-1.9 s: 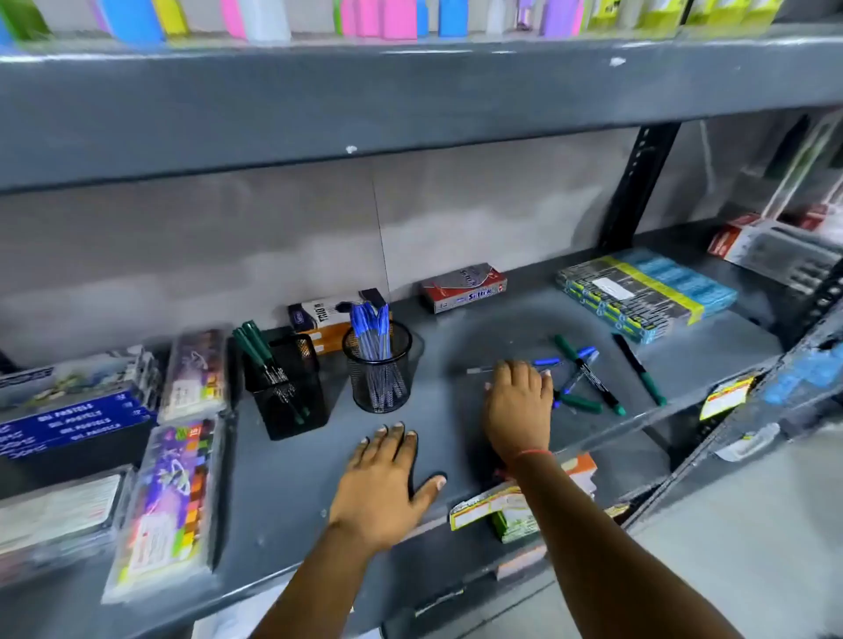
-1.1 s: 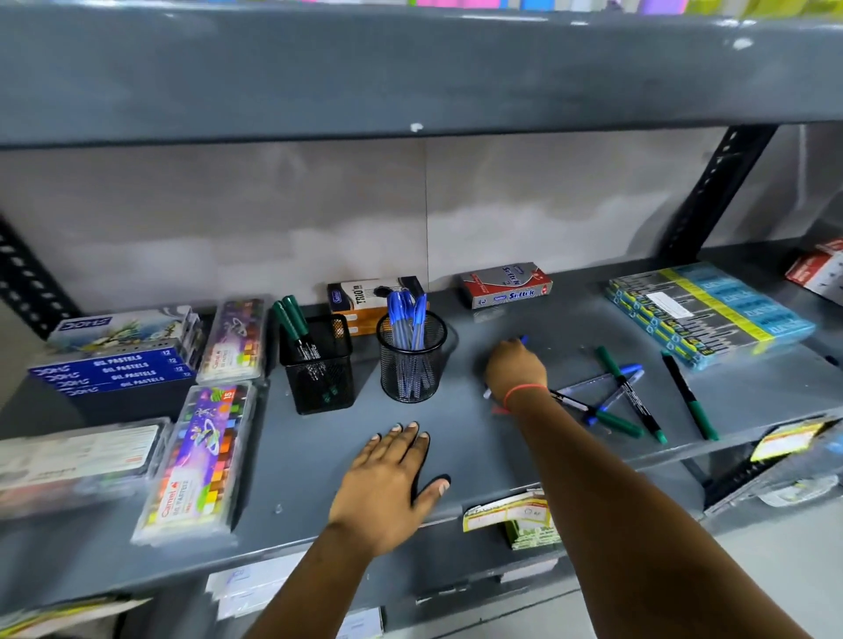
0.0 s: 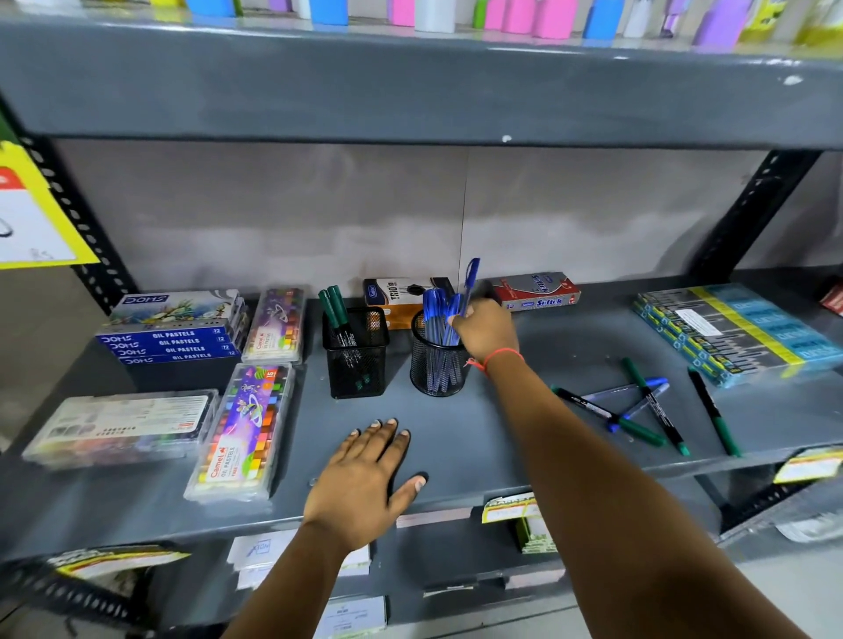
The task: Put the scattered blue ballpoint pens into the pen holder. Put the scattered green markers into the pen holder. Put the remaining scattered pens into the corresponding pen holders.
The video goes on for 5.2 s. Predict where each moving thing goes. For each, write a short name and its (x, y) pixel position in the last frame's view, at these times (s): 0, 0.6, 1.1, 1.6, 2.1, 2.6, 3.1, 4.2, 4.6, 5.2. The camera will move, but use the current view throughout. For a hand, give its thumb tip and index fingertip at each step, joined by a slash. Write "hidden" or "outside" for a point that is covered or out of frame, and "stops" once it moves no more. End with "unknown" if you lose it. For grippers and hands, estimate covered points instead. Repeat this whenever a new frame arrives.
blue ballpoint pen: (639, 406) (639, 406) (639, 406) (639, 406) (639, 406) (639, 406) (639, 406) (642, 405) (541, 415) (491, 387)
green marker: (609, 415) (636, 430) (534, 390) (513, 396) (493, 383) (527, 358) (361, 301) hidden hidden hidden
left hand: (421, 477)/(406, 418) (447, 472)/(419, 420) (443, 474)/(418, 420) (414, 474)/(397, 420) (382, 468)/(368, 414) (383, 467)/(368, 414) (379, 463)/(367, 415) (482, 474)/(465, 421) (488, 476)/(465, 422) (471, 473)/(454, 419)
right hand: (457, 320)/(453, 330) (576, 389)/(575, 376) (505, 393)/(497, 381) (518, 392)/(536, 387) (497, 386)/(515, 370) (535, 374)/(543, 359) (360, 305)/(376, 313) (605, 419)/(616, 411) (543, 417)/(543, 413) (500, 383)/(496, 379)

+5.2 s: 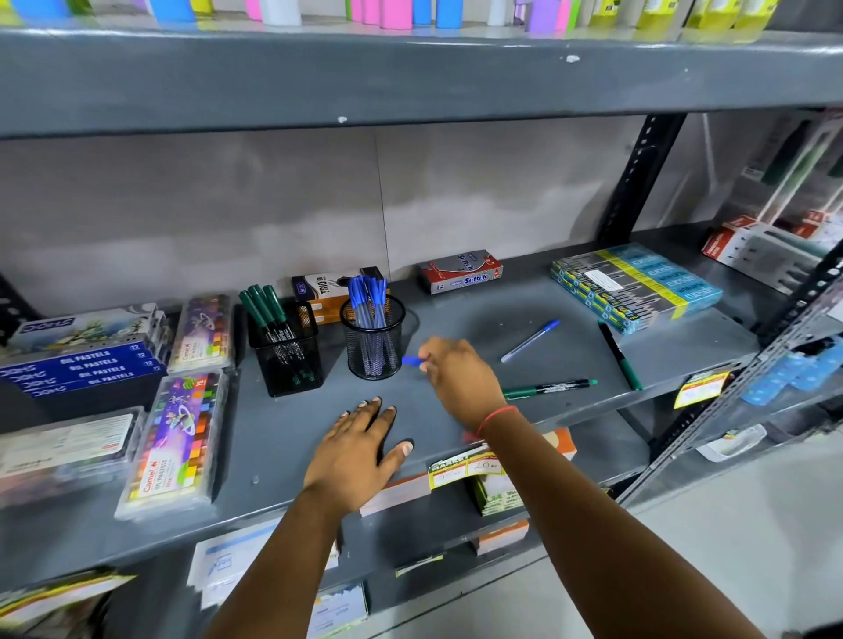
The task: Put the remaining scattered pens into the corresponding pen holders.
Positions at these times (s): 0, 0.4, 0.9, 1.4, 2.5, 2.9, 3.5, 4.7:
blue ballpoint pen: (424, 362) (391, 275) hidden hidden hidden hidden hidden hidden
blue ballpoint pen: (529, 340) (529, 340) (529, 340) (529, 340) (529, 340) (529, 340) (489, 341) hidden
green marker: (547, 387) (547, 387) (547, 387) (510, 385) (286, 318) (295, 313) stops
left hand: (408, 442)/(393, 398) (370, 444)/(352, 400) (370, 445)/(354, 401) (369, 445)/(352, 404) (328, 445)/(307, 410) (373, 445)/(353, 404) (419, 434)/(397, 392) (420, 434)/(397, 393)
right hand: (429, 357)/(426, 354) (401, 254)/(400, 252) (487, 335)/(487, 334) (507, 386)/(502, 376) (317, 285)/(317, 281) (440, 306)/(435, 306) (491, 361)/(493, 346) (500, 309)/(499, 314)

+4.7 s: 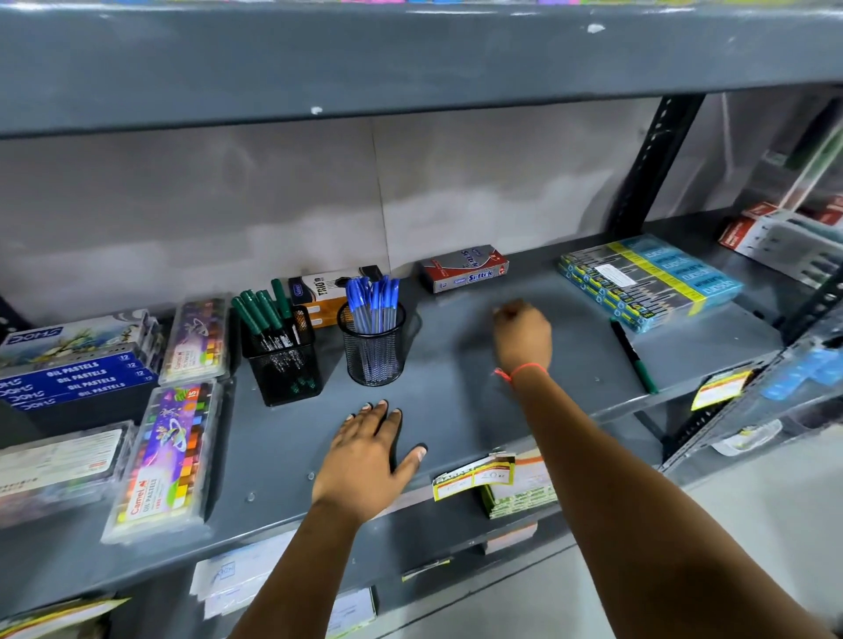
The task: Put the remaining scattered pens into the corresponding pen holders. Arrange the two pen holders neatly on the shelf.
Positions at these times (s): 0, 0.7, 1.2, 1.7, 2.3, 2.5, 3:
green marker: (634, 356) (616, 356) (515, 278) (291, 288) (294, 319) hidden hidden
left hand: (420, 446)/(396, 401) (423, 448)/(397, 405) (372, 457)/(345, 420) (322, 467)/(300, 450) (317, 445)/(275, 404) (314, 397)/(227, 379) (320, 362)/(240, 359)
right hand: (503, 310)/(502, 314) (615, 375)/(614, 364) (543, 274)/(565, 260) (284, 257)/(300, 243) (360, 297)/(367, 275) (392, 352)/(439, 318) (337, 368)/(403, 322)

